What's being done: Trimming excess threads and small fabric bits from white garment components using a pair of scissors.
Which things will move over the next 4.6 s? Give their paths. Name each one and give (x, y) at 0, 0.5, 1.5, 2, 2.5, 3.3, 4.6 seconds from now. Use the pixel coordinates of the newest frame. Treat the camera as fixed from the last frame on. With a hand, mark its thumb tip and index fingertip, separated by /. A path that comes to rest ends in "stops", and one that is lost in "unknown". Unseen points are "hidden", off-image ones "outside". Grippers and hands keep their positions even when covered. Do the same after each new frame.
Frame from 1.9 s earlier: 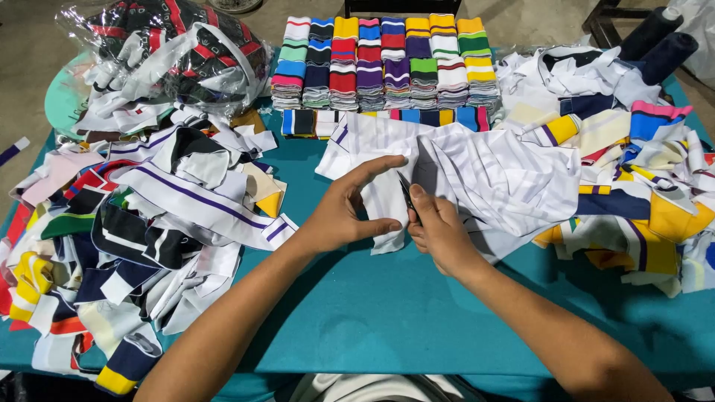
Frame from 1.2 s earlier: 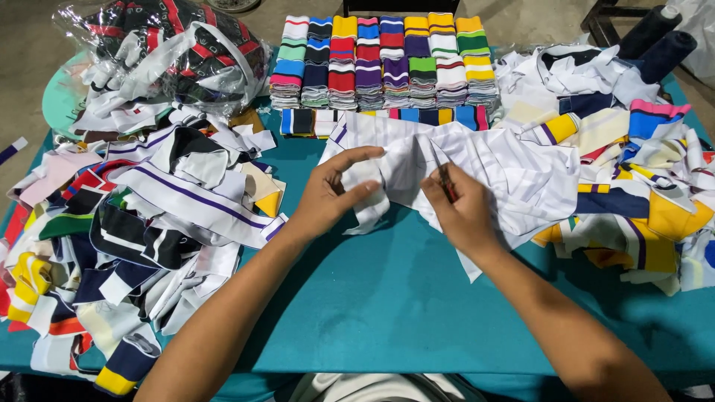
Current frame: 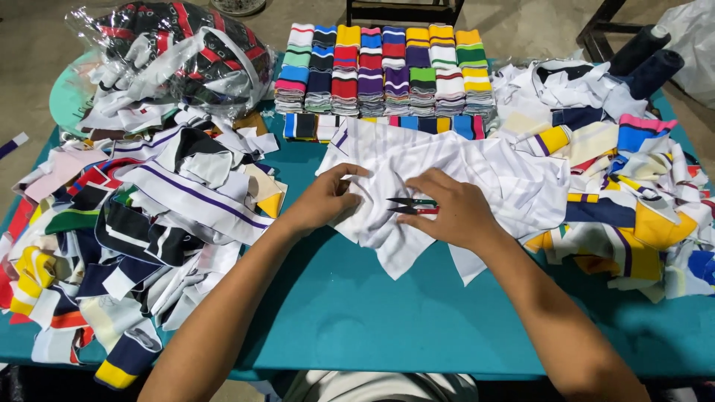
red and green thread snips: (416, 207) (453, 182) (438, 168) (433, 170) (416, 180) (424, 176) (396, 200)
left hand: (355, 199)/(367, 178) (367, 165)/(360, 188) (372, 189)/(371, 148) (382, 184)/(376, 153) (367, 177)/(365, 142) (373, 180)/(356, 129) (388, 196)/(360, 132)
right hand: (402, 218)/(408, 188) (445, 179)/(445, 174) (426, 165)/(431, 165) (430, 166)/(418, 173) (398, 181)/(408, 200) (402, 180)/(404, 183) (403, 189)/(393, 223)

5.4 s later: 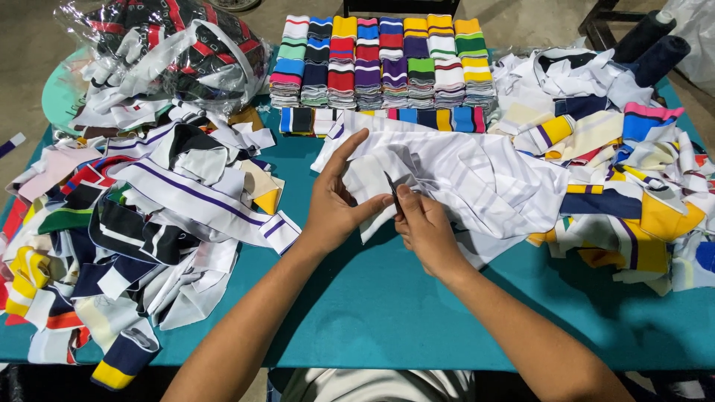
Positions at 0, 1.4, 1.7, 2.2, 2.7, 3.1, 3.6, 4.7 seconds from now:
red and green thread snips: (395, 198) (401, 198) (402, 198) (398, 199) (400, 196) (402, 197) (403, 200) (503, 141)
bunch of white purple-striped fabric pieces: (456, 184) (456, 185) (456, 185) (458, 186) (458, 185) (456, 186) (455, 185) (428, 174)
left hand: (392, 197)/(361, 129) (398, 213)/(380, 139) (392, 208)/(371, 133) (395, 212)/(377, 136) (397, 220)/(387, 142) (399, 225)/(390, 146) (393, 213)/(383, 141) (336, 166)/(341, 201)
right hand: (401, 185)/(396, 221) (407, 183)/(400, 219) (409, 181)/(400, 218) (406, 183)/(399, 219) (408, 180)/(400, 218) (408, 180)/(403, 219) (408, 178)/(398, 219) (485, 145)/(474, 150)

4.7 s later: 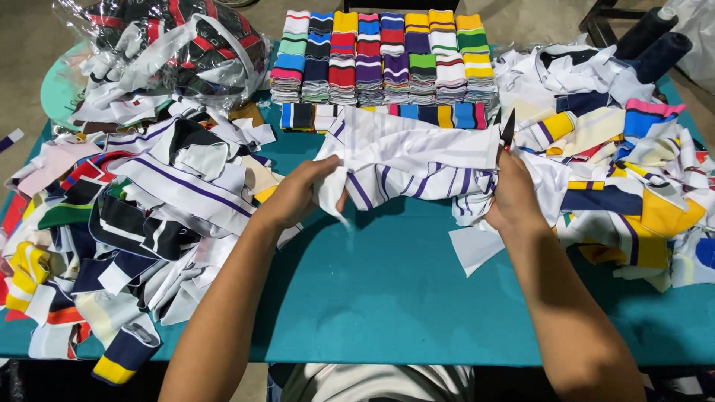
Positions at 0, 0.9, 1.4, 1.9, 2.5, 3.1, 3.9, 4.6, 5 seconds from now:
red and green thread snips: (505, 136) (491, 163) (448, 168) (424, 184) (432, 174) (399, 207) (397, 199) stops
bunch of white purple-striped fabric pieces: (430, 170) (429, 196) (430, 188) (440, 180) (443, 185) stops
left hand: (338, 161)/(343, 196) (355, 177)/(335, 210) (340, 152)/(347, 176) (346, 151)/(351, 155) (367, 184)/(353, 123) (367, 181)/(346, 119) (376, 185)/(352, 124) (381, 189)/(354, 127) (382, 190)/(355, 127)
right hand: (487, 141)/(476, 145) (466, 158)/(464, 161) (440, 170)/(440, 159) (409, 208)/(425, 186) (450, 156)/(419, 192) (404, 203)/(381, 207) (399, 193)/(384, 206) (399, 191)/(399, 214) (400, 193)/(395, 211)

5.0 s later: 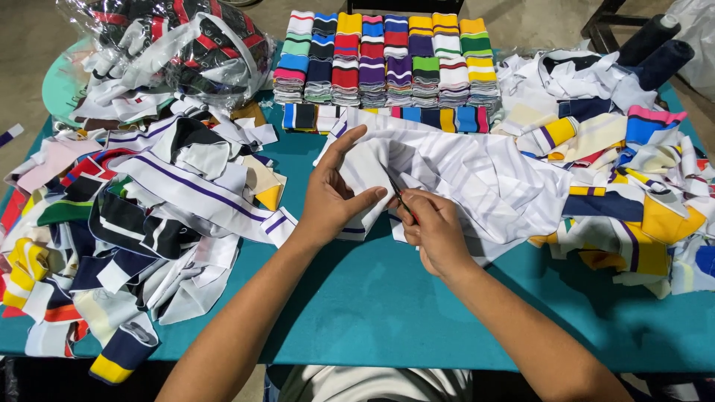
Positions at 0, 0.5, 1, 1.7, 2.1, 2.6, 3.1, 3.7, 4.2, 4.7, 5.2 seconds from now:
red and green thread snips: (400, 198) (402, 200) (401, 198) (401, 196) (402, 195) (403, 192) (404, 193) (408, 193) (409, 193) (412, 194) (432, 182)
left hand: (385, 192)/(360, 128) (386, 194)/(360, 127) (387, 196)/(363, 127) (388, 198)/(367, 129) (391, 204)/(373, 133) (394, 207)/(379, 137) (398, 212)/(380, 138) (403, 222)/(388, 142) (402, 226)/(390, 144) (401, 222)/(388, 140) (334, 159)/(342, 143)
right hand: (403, 194)/(398, 212) (402, 194)/(401, 215) (403, 196)/(398, 211) (405, 194)/(408, 216) (406, 195)/(406, 214) (408, 192)/(407, 213) (409, 190)/(408, 216) (412, 190)/(409, 209) (410, 189)/(411, 210) (413, 189)/(405, 203) (437, 184)/(437, 175)

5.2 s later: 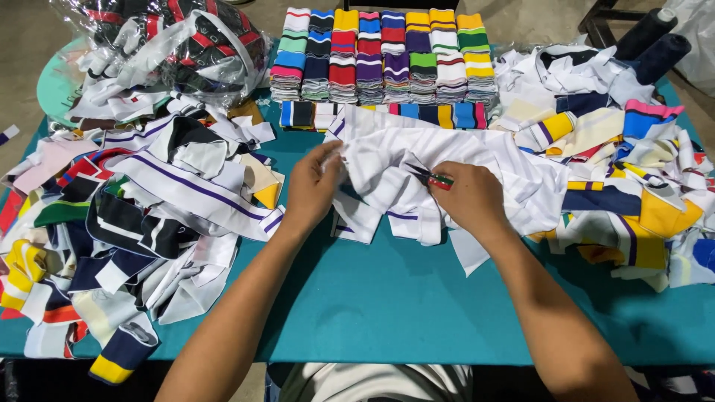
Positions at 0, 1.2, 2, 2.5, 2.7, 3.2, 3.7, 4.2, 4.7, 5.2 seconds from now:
red and green thread snips: (431, 179) (452, 169) (441, 181) (405, 188) (407, 197) (403, 191) (400, 186) stops
left hand: (333, 157)/(341, 141) (364, 192)/(370, 164) (371, 170)/(386, 149) (385, 168)/(364, 109) (385, 169)/(362, 115) (386, 175)/(361, 115) (396, 181)/(371, 120) (395, 180)/(372, 120) (398, 185)/(379, 125) (400, 189)/(383, 126)
right hand: (436, 181)/(435, 172) (436, 174)/(439, 159) (420, 188)/(415, 183) (412, 174)/(399, 205) (407, 169)/(406, 215) (406, 165)/(404, 216) (402, 165)/(408, 209) stops

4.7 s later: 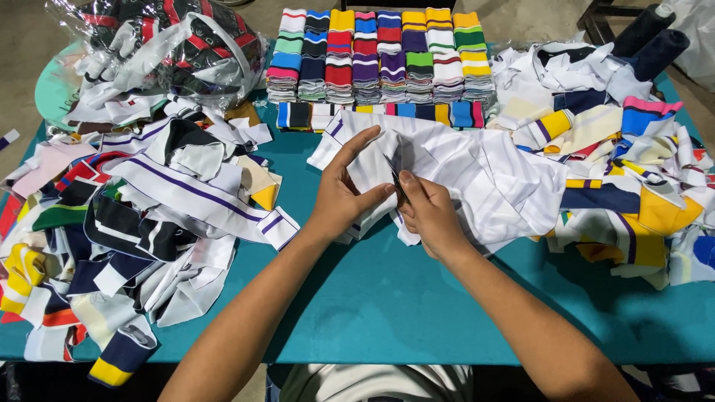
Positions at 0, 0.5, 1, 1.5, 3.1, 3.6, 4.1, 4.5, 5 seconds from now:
red and green thread snips: (398, 185) (398, 185) (400, 186) (399, 186) (430, 194) (449, 194) (449, 190) (436, 151) (421, 153)
bunch of white purple-striped fabric pieces: (451, 179) (451, 178) (452, 179) (451, 180) (452, 195) (473, 206) (471, 200) (463, 204) (450, 188)
left hand: (395, 186)/(375, 126) (397, 191)/(379, 128) (398, 194)/(380, 130) (398, 193)/(378, 129) (450, 134)/(447, 139) (483, 181)/(483, 190) (482, 173)/(484, 182) (433, 129)/(444, 142) (399, 149)/(405, 141)
right hand: (403, 169)/(403, 206) (402, 170)/(405, 205) (404, 170)/(404, 205) (403, 172)/(399, 204) (432, 139)/(452, 136) (213, 401)/(274, 384) (202, 391)/(222, 396) (421, 133)/(421, 130) (408, 161)/(405, 142)

